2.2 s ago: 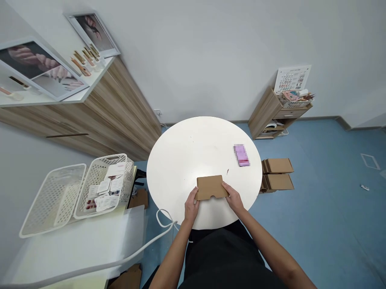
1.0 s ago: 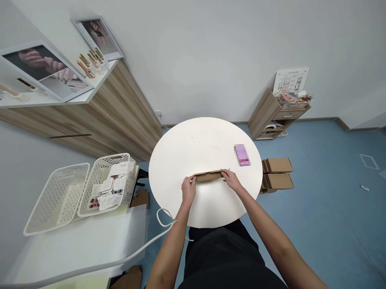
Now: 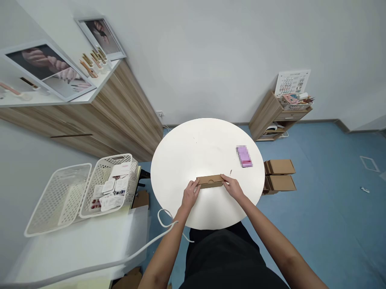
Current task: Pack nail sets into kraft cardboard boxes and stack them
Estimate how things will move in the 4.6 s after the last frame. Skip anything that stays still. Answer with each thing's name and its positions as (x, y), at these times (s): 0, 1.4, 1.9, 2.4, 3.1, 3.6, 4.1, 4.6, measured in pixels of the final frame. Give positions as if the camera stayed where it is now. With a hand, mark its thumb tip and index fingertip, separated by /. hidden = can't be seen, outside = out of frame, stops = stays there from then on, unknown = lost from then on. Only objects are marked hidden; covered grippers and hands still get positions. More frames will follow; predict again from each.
kraft cardboard box: (210, 181) (288, 179) stops
left hand: (199, 185)/(200, 178) (280, 187)/(281, 183) (281, 188)/(281, 182) (223, 204)/(225, 199) outside/(101, 288) (85, 237)/(70, 230) (89, 234)/(71, 228) (26, 260)/(39, 247)
right hand: (224, 182)/(219, 175) (304, 184)/(301, 183) (300, 184)/(298, 180) (251, 179)/(247, 173) (129, 227)/(123, 220) (77, 197)/(72, 193) (75, 190)/(75, 188) (31, 236)/(47, 228)

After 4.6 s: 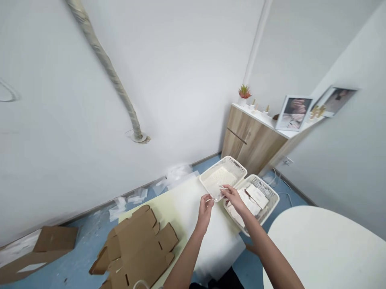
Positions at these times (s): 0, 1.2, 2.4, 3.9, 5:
clear plastic case: (215, 195) outside outside outside outside
left hand: (212, 200)/(212, 194) outside outside (245, 223)/(236, 204) (245, 223)/(237, 205)
right hand: (221, 189)/(220, 188) outside outside (250, 208)/(248, 205) (254, 221)/(255, 210)

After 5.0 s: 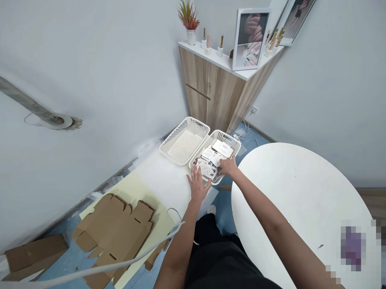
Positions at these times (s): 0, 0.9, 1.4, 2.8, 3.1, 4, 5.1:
press-on nail set card: hidden (263, 189) (271, 213) (286, 221) (284, 219) (283, 226) (283, 226)
white foam wrapping sheet: (171, 183) (171, 183) (171, 183) (171, 183) (171, 183) (171, 183) (178, 188)
left hand: (209, 179)/(201, 166) (256, 187)/(252, 183) (270, 215)/(264, 212) (281, 228)/(285, 221) (276, 234)/(284, 225) (270, 231)/(274, 223) (179, 228)/(178, 214)
right hand: (219, 174)/(221, 164) (266, 201)/(274, 187) (297, 236)/(298, 228) (290, 232)/(283, 220) (284, 238)/(282, 222) (286, 238)/(282, 224) unknown

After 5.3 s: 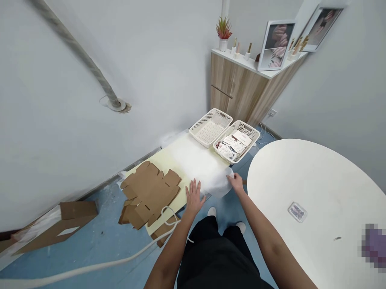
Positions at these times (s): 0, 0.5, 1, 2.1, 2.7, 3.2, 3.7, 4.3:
clear plastic case: (297, 212) (297, 212) (297, 212) (308, 202) (333, 197) stops
press-on nail set card: (297, 212) (297, 212) (297, 212) (308, 202) (333, 197) stops
white foam wrapping sheet: (202, 163) (205, 167) (265, 185) (262, 179) (262, 183) (265, 183) (272, 186) (280, 203)
left hand: (205, 194)/(200, 181) (213, 188)/(218, 175) (282, 208)/(288, 200) (286, 192)/(279, 184) (286, 199)/(282, 186) (294, 202)/(285, 186) (276, 205)/(279, 194) (280, 202)/(283, 191)
right hand: (227, 175)/(230, 177) (230, 168)/(232, 167) (320, 195)/(317, 197) (304, 207)/(311, 198) (325, 201)/(330, 197) (304, 197)/(302, 198) (314, 191)/(322, 187) (294, 217)/(293, 205)

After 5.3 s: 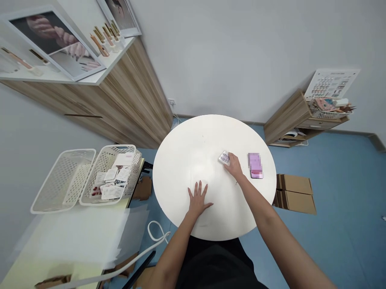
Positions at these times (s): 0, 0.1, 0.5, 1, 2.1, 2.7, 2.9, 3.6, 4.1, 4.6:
clear plastic case: (224, 158) (224, 158) (210, 192) (211, 198) (210, 197) (210, 197) (210, 201) (210, 193) (210, 197) (211, 201)
press-on nail set card: (224, 158) (224, 158) (210, 192) (211, 198) hidden hidden hidden hidden hidden hidden
white foam wrapping sheet: (205, 189) (205, 189) (205, 189) (208, 189) (211, 184) (210, 182) (210, 183) (210, 180) (211, 180) (209, 185)
right hand: (225, 164)/(227, 153) (225, 165)/(226, 153) (213, 199)/(209, 186) (213, 205)/(210, 193) (220, 192)/(220, 195) (215, 203)/(210, 195) (217, 206)/(212, 199) (214, 195)/(215, 187) (214, 202)/(210, 191) (215, 207)/(212, 199)

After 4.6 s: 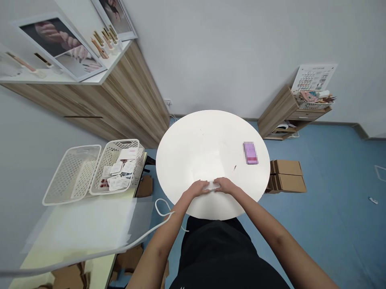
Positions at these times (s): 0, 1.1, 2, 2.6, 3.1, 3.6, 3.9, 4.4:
left hand: (209, 191)/(211, 185) (206, 180)/(208, 176) (208, 193)/(212, 181) (203, 191)/(206, 177) (204, 192)/(210, 181) (195, 187)/(190, 183) (198, 184)/(196, 186) (208, 183)/(210, 184)
right hand: (216, 191)/(213, 184) (213, 175)/(215, 170) (220, 177)/(225, 176) (212, 188)/(207, 178) stops

